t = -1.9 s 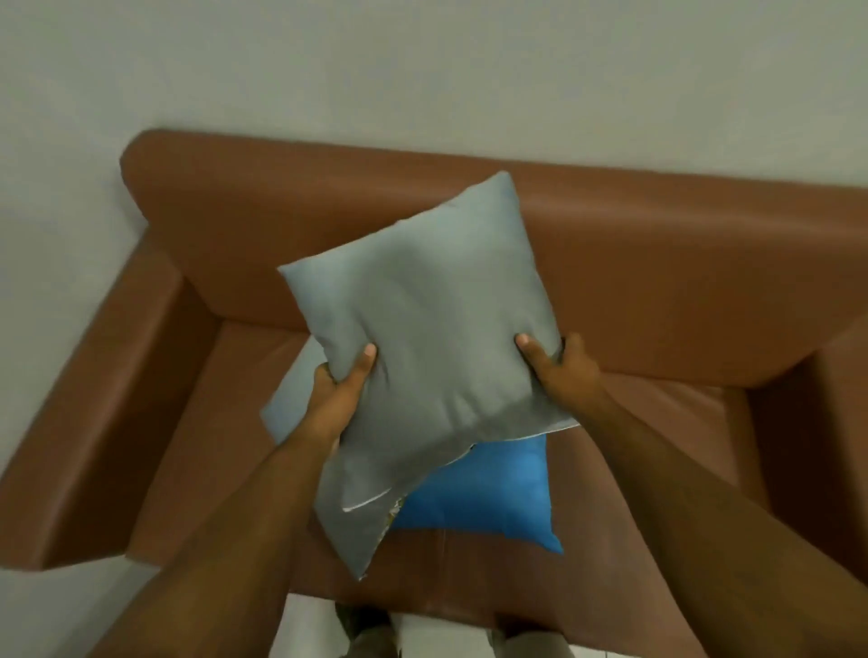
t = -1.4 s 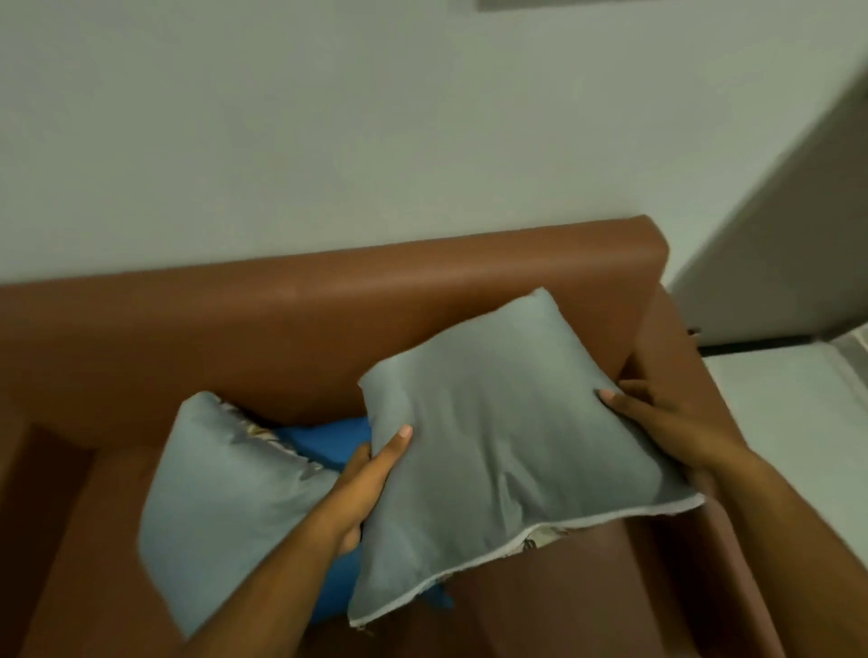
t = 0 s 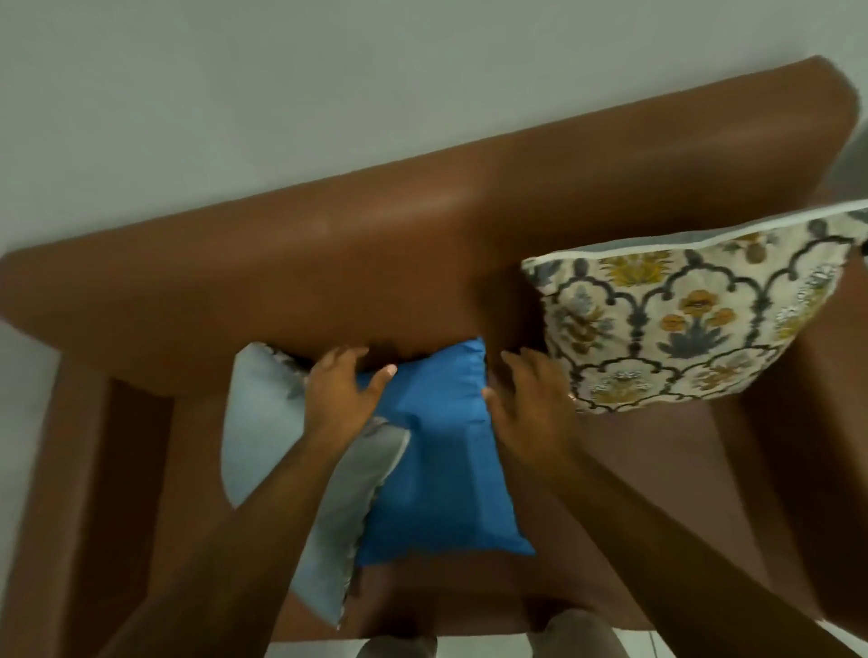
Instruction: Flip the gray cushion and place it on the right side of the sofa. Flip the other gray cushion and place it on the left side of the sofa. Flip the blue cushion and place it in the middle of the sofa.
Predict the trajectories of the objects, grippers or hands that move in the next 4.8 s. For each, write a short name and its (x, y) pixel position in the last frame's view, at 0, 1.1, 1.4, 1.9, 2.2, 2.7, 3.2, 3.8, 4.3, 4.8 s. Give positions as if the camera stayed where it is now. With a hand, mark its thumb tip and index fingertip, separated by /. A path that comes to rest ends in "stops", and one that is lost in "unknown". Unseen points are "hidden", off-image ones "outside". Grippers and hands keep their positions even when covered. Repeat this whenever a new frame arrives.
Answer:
gray-backed cream floral cushion: (298, 468) (64, 509) (77, 447) (111, 402) stops
blue patterned cushion: (434, 454) (434, 454) (434, 454) (434, 454) (434, 454) (425, 448) (392, 447) (382, 357) (380, 366) (379, 358)
left hand: (392, 368)/(365, 359) outside/(2, 528) outside (0, 384)/outside (181, 477)/(164, 457) (329, 510)/(335, 497) (258, 464)/(269, 474) (244, 316)/(245, 317) (246, 325)/(244, 335) (139, 382)/(102, 337)
right hand: (486, 386)/(506, 363) (142, 435)/(152, 419) (166, 372)/(148, 372) (181, 342)/(192, 348) (282, 400)/(324, 399) (438, 491)/(474, 489) (457, 443)/(475, 443) (429, 291)/(457, 275) (443, 288)/(457, 301) (194, 401)/(227, 354)

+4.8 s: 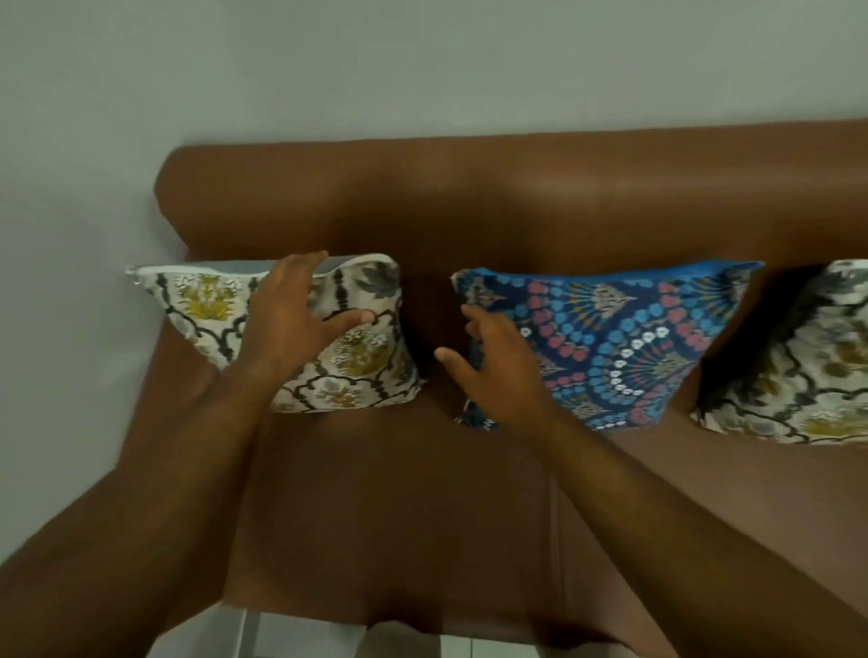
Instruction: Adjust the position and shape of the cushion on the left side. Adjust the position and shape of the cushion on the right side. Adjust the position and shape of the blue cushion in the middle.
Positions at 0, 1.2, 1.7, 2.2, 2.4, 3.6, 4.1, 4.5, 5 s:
gray-backed cream floral cushion: (814, 364) (814, 364) (814, 364) (814, 364) (814, 364) outside outside outside outside
gray-backed cream floral cushion: (292, 332) (266, 315) (281, 323) (298, 355) stops
left hand: (375, 315)/(326, 257) (185, 368)/(121, 315) (181, 364)/(109, 320) (675, 348)/(623, 253) outside outside outside/(845, 249) (792, 365)/(765, 291) outside/(857, 285)
right hand: (438, 349)/(465, 303) (291, 292)/(321, 266) (280, 288)/(319, 249) (860, 254)/outside outside outside outside outside outside

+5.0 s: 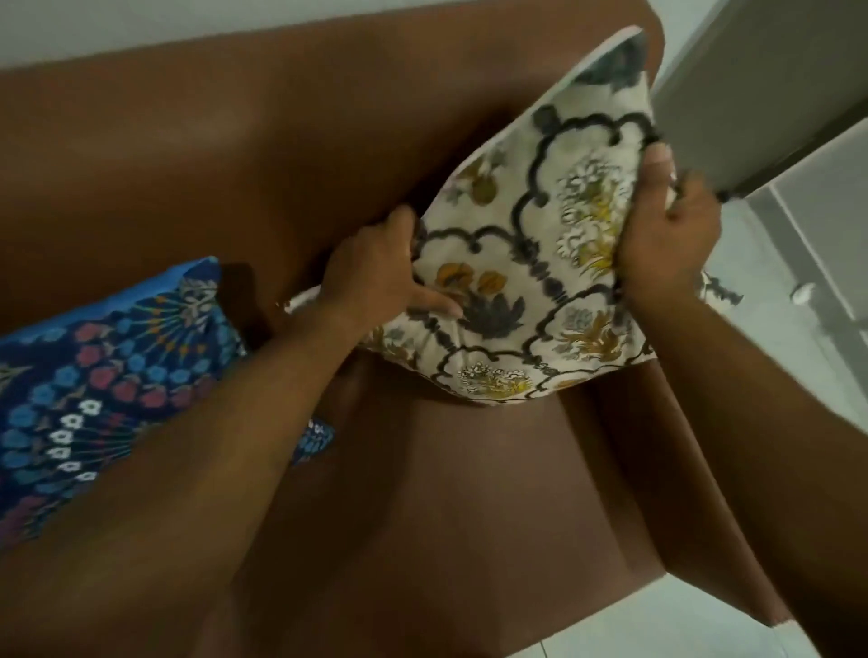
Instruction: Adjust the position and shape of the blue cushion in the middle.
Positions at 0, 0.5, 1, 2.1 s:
gray-backed cream floral cushion: (529, 251) (527, 264) (512, 262) (542, 289)
left hand: (464, 313)/(409, 243) (493, 299)/(435, 223) (465, 344)/(368, 245) (168, 359)/(65, 260)
right hand: (659, 151)/(641, 194) (659, 254)/(659, 239) (650, 269)/(686, 248) (274, 417)/(330, 371)

